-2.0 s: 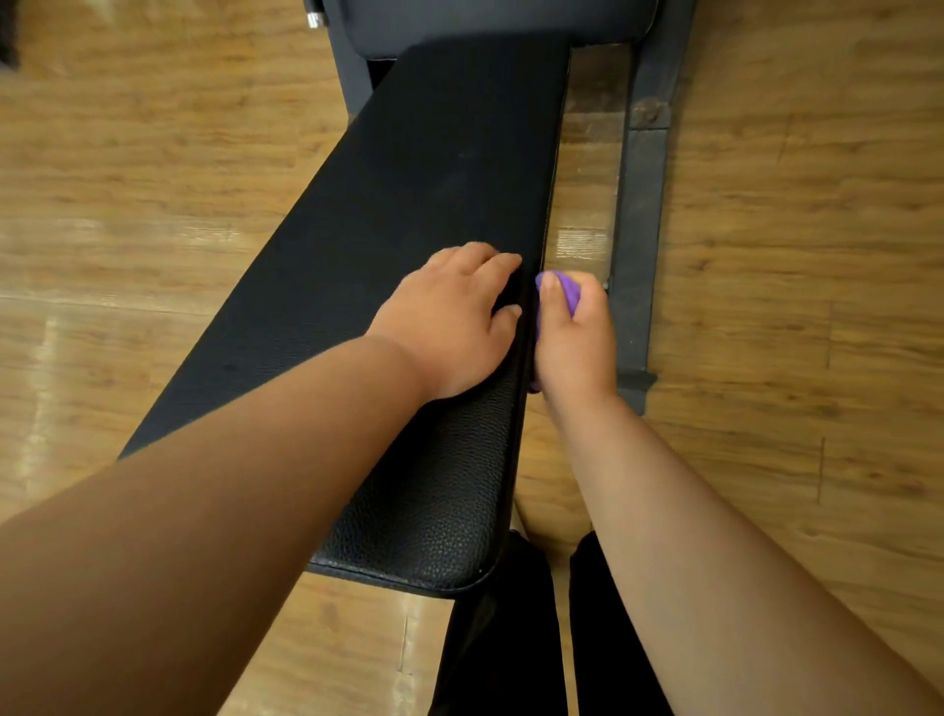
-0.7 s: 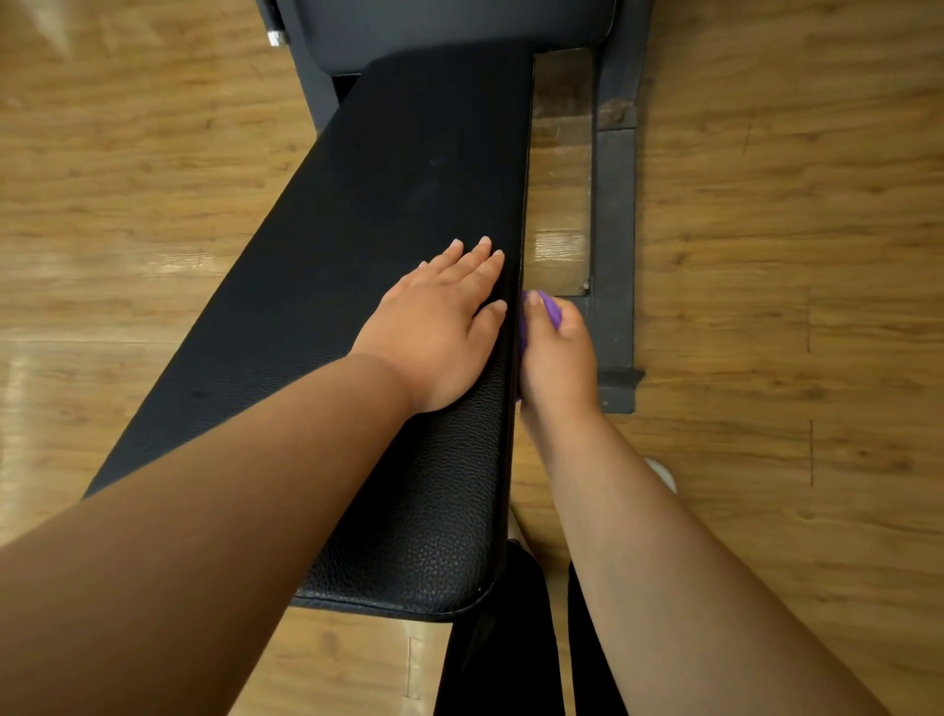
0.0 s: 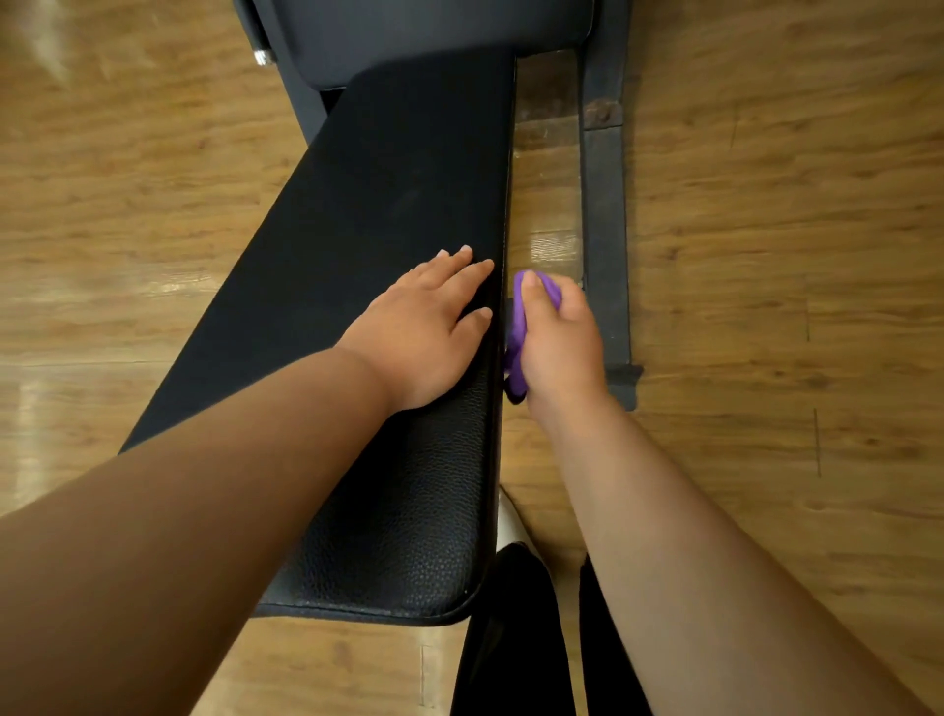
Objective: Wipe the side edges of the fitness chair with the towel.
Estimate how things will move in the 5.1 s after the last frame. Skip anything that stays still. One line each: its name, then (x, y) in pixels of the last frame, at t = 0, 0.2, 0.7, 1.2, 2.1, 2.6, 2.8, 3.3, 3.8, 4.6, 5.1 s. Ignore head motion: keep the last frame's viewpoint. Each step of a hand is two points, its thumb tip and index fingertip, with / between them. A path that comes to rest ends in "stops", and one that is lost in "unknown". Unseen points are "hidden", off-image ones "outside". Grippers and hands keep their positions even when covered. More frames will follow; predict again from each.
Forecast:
purple towel: (524, 312) (527, 291) (532, 296) (530, 263) (530, 245) (529, 236) (528, 253) (528, 221) (531, 247) (530, 234) (533, 199)
left hand: (487, 301)/(492, 248) (481, 278)/(484, 234) (481, 270)/(484, 219) (480, 270)/(483, 219) (488, 274)/(485, 222) (489, 247)/(485, 193) (487, 250)/(488, 201) (491, 250)/(488, 205) (515, 254)/(492, 204) (513, 251)/(499, 202) (511, 257)/(504, 199)
right hand: (529, 270)/(516, 272) (509, 270)/(506, 273) (512, 272)/(508, 276) (509, 241)/(505, 246) (509, 222)/(504, 229) (508, 219)/(505, 227) (508, 242)/(504, 247) (509, 207)/(507, 216) (515, 233)/(508, 245) (508, 221)/(506, 233) (514, 181)/(512, 194)

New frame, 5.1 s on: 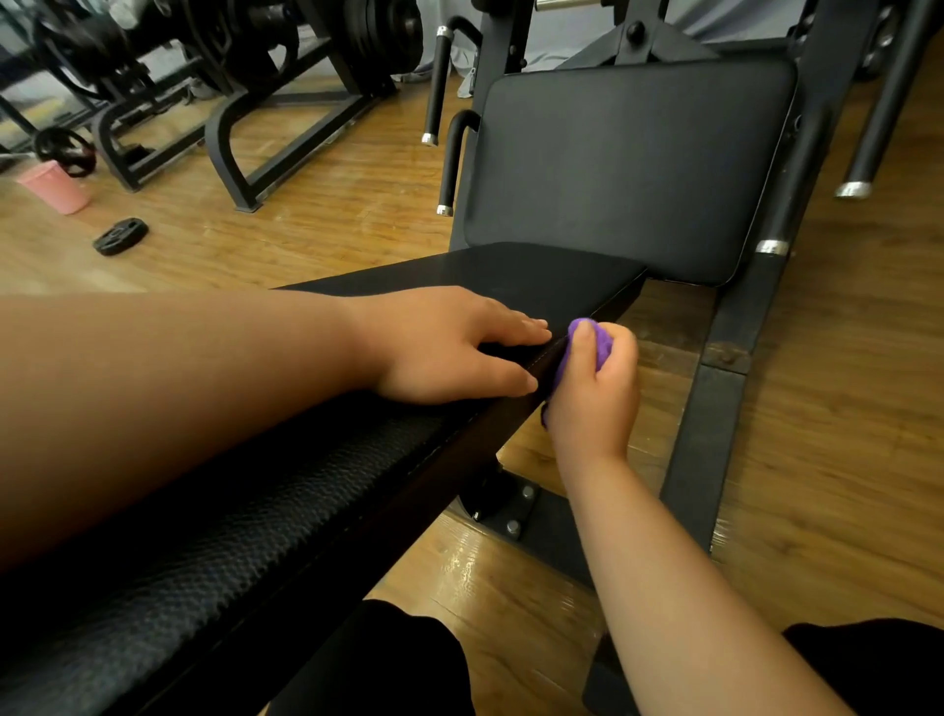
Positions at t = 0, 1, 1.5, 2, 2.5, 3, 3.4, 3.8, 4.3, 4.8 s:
purple towel: (599, 345) (590, 364) (606, 342) (567, 380) (566, 379) (602, 356) (615, 321) (611, 324) (609, 338) (614, 333)
left hand: (534, 377)/(560, 322) (546, 377)/(564, 315) (555, 355)/(575, 307) (552, 357)/(576, 308) (552, 355)/(574, 307) (555, 340)/(572, 309) (559, 335)/(576, 304) (571, 320)/(580, 287) (576, 320)/(593, 291) (576, 320)/(593, 291)
right hand: (584, 319)/(575, 329) (571, 339)/(565, 345) (596, 316)/(587, 327) (592, 351)/(580, 352) (588, 355)/(572, 353) (595, 330)/(582, 335) (604, 300)/(593, 311) (600, 303)/(589, 311) (596, 315)/(585, 323) (602, 311)/(593, 322)

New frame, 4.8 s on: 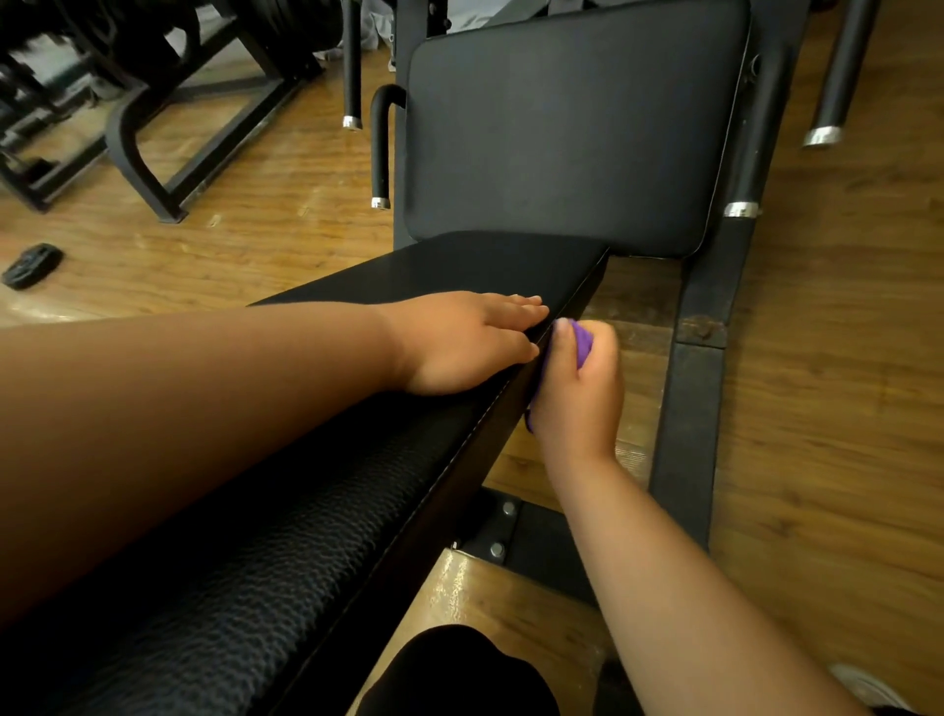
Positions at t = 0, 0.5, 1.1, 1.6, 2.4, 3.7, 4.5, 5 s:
purple towel: (581, 344) (594, 322) (578, 373) (597, 328) (597, 291) (589, 304) (602, 303) (560, 359)
left hand: (533, 340)/(550, 296) (539, 342)/(554, 297) (538, 347)/(554, 301) (537, 346)/(556, 301) (551, 329)/(559, 282) (567, 321)/(560, 277) (560, 323)/(558, 274) (557, 323)/(562, 275)
right hand: (563, 319)/(554, 333) (583, 295)/(571, 308) (569, 344)/(554, 347) (588, 302)/(573, 313) (583, 274)/(581, 287) (581, 294)/(574, 298) (592, 285)/(582, 294) (582, 310)/(570, 314)

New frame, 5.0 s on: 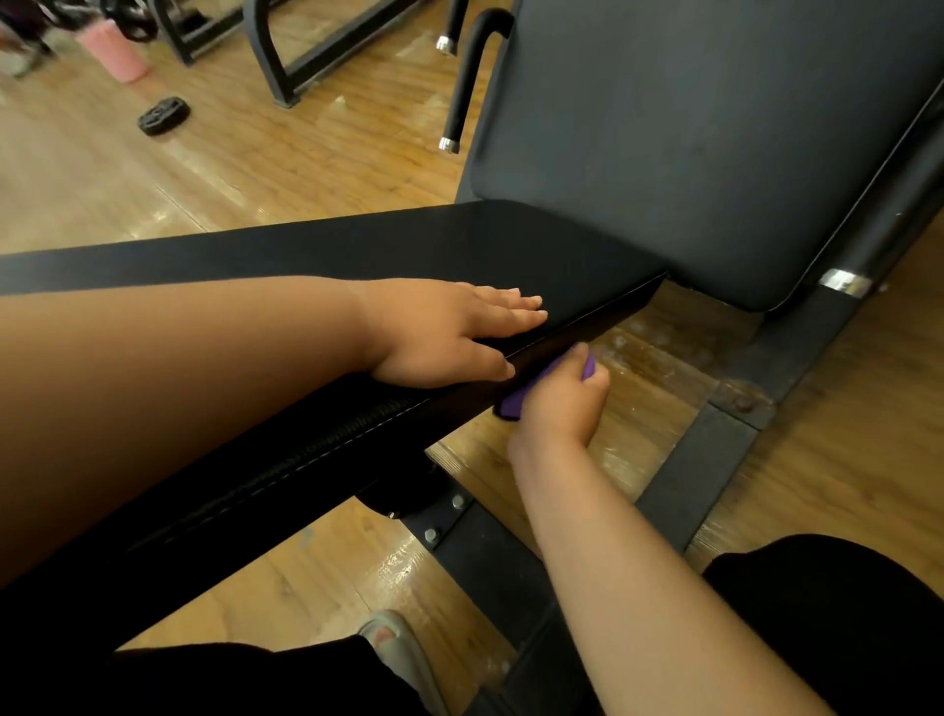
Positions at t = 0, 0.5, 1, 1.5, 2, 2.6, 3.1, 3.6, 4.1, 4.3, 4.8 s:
purple towel: (534, 390) (606, 337) (618, 311) (610, 323) (637, 300) (620, 318) (632, 317) (636, 327) (623, 340) (644, 325) (613, 329)
left hand: (511, 363)/(551, 305) (511, 361)/(550, 303) (523, 352)/(553, 299) (569, 327)/(589, 280) (569, 327)/(591, 283) (568, 329)/(593, 283) (583, 305)/(603, 271) (587, 305)/(609, 274) (584, 307)/(608, 276) (585, 306)/(610, 276) (602, 285)/(620, 261)
right hand: (578, 346)/(565, 345) (605, 314)/(592, 320) (607, 292)/(602, 300) (599, 306)/(596, 312) (628, 285)/(624, 290) (611, 301)/(611, 305) (625, 298)/(619, 304) (630, 307)/(617, 310) (621, 321)/(607, 321) (640, 310)/(627, 306) (635, 309)/(619, 311)

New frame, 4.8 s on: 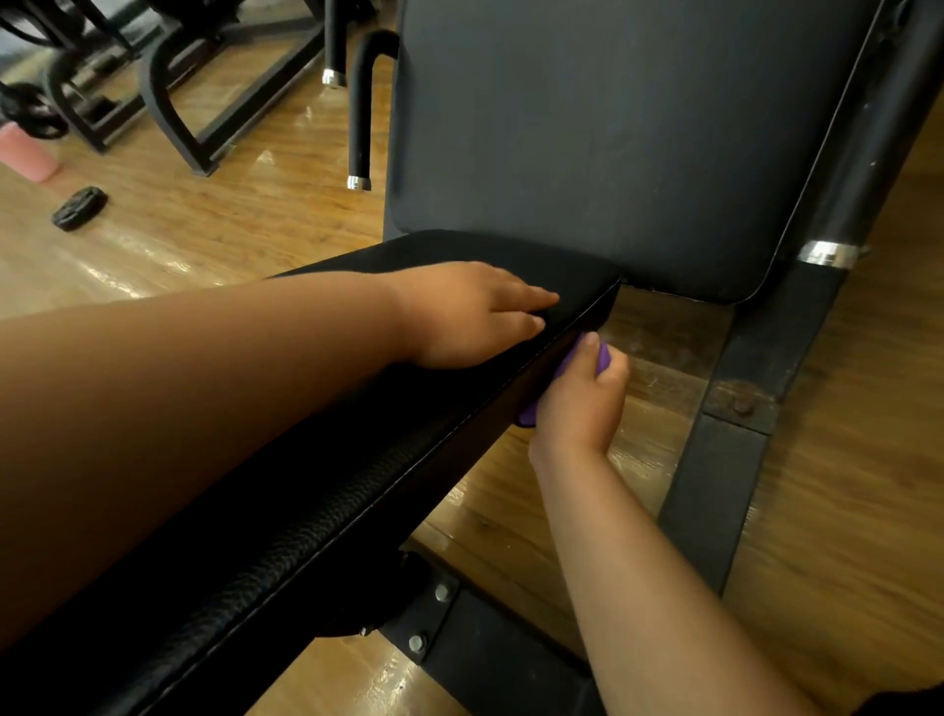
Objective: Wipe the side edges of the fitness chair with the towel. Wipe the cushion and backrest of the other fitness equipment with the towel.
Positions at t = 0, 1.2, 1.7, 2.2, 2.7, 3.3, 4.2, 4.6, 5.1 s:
purple towel: (572, 362) (619, 308) (634, 296) (624, 307) (634, 299) (597, 338) (639, 333) (690, 322) hidden
left hand: (543, 319)/(560, 282) (570, 333)/(586, 281) (574, 326)/(593, 280) (582, 321)/(599, 260) (590, 313)/(596, 269) (590, 312)/(595, 274) (590, 305)/(599, 260) (633, 296)/(629, 206) unknown
right hand: (594, 333)/(575, 339) (602, 293)/(597, 302) (620, 279)/(612, 293) (610, 292)/(606, 301) (620, 283)/(613, 296) (621, 303)/(606, 309) (627, 328)/(630, 310) (725, 345)/(681, 260) unknown

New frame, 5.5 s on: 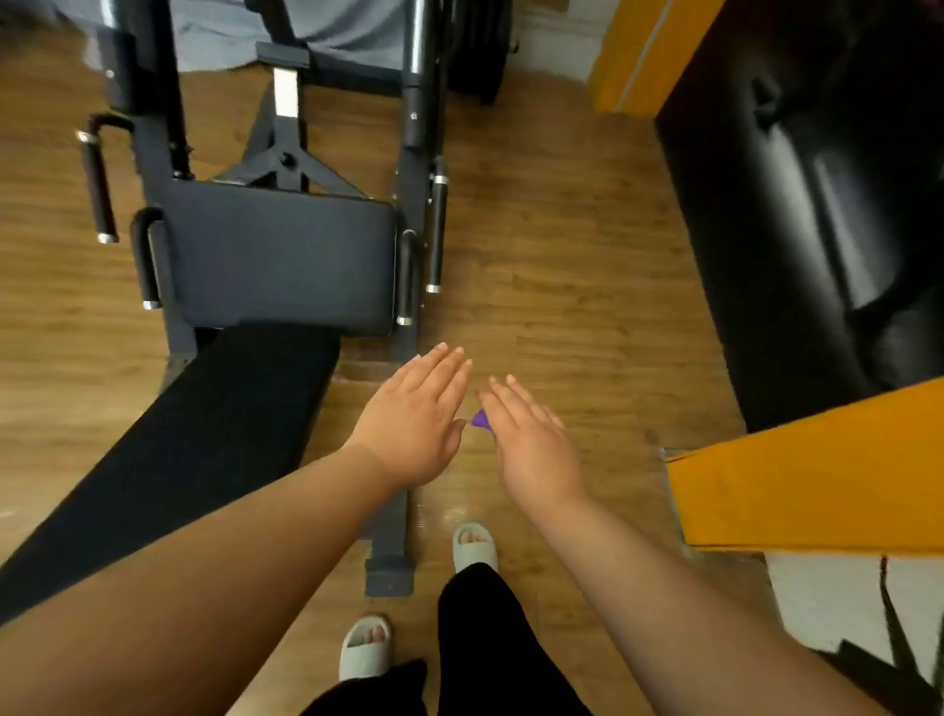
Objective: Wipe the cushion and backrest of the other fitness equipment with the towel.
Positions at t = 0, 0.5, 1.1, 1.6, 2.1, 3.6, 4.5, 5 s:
purple towel: (481, 421) (684, 589) outside outside hidden hidden hidden hidden
left hand: (470, 413)/(472, 349) (658, 589)/(660, 517) outside outside unknown
right hand: (503, 450)/(482, 400) (711, 637)/(691, 576) outside outside unknown

